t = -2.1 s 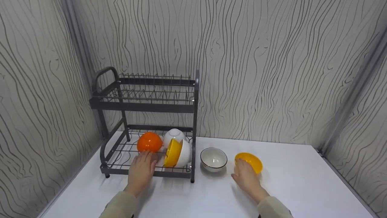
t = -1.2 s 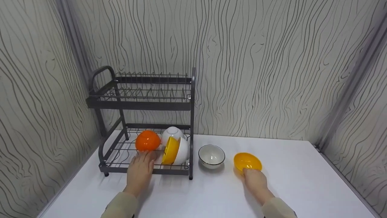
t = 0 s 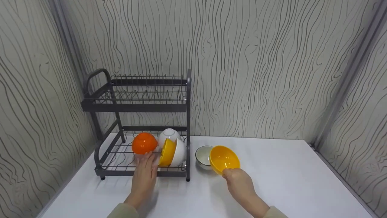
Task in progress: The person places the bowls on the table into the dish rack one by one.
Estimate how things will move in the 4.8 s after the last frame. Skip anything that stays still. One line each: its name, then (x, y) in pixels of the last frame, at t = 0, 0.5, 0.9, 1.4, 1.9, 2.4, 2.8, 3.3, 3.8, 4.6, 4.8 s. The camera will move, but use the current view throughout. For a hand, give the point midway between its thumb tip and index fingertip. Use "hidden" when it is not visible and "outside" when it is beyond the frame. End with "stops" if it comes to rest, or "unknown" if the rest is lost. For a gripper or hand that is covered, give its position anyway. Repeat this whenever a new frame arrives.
yellow plastic bowl: (224, 160) (202, 154) (188, 158) (186, 162) (179, 161) (181, 162) (181, 164) (181, 162) (173, 156) (158, 146) (156, 145)
left hand: (161, 165) (178, 165) (181, 163) (179, 165) (174, 165) (174, 167) (174, 168) (173, 169) (157, 166) (146, 174) (145, 175)
right hand: (228, 181) (205, 176) (193, 183) (191, 187) (192, 175) (200, 167) (198, 169) (197, 168) (189, 162) (168, 152) (163, 151)

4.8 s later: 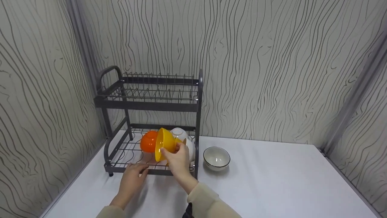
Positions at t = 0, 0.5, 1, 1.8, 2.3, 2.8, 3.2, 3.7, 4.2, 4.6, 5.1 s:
yellow plastic bowl: (166, 144) (159, 146) (160, 145) (166, 146) (165, 146) (167, 146) (167, 146) (167, 147) (165, 152) stops
right hand: (172, 150) (164, 153) (166, 152) (169, 154) (169, 156) (169, 157) (171, 157) (171, 154) (180, 147) (204, 144) (224, 154)

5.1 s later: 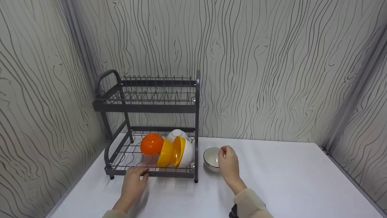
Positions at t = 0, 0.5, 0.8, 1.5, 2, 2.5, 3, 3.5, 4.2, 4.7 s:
white floral bowl with dark rim: (213, 159) (217, 158) (216, 158) (216, 158) (224, 157) (226, 154) (221, 151) (204, 152) (185, 155) (180, 154)
left hand: (154, 176) (154, 176) (154, 176) (154, 176) (154, 176) (154, 175) (158, 171) (185, 167) (177, 159) (172, 158)
right hand: (224, 154) (219, 169) (219, 175) (222, 176) (229, 175) (232, 172) (228, 172) (213, 174) (194, 178) (186, 177)

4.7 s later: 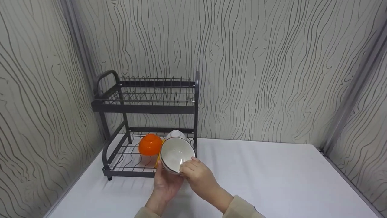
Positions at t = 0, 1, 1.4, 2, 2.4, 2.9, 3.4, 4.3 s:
white floral bowl with dark rim: (178, 155) (130, 146) (123, 147) (121, 146) (122, 145) (124, 145) (127, 145) (129, 141)
left hand: (170, 159) (126, 147) (124, 147) (124, 147) (126, 148) (128, 150) (133, 151) (137, 147)
right hand: (184, 178) (201, 163) (198, 162) (197, 163) (197, 163) (196, 162) (196, 162) (195, 166)

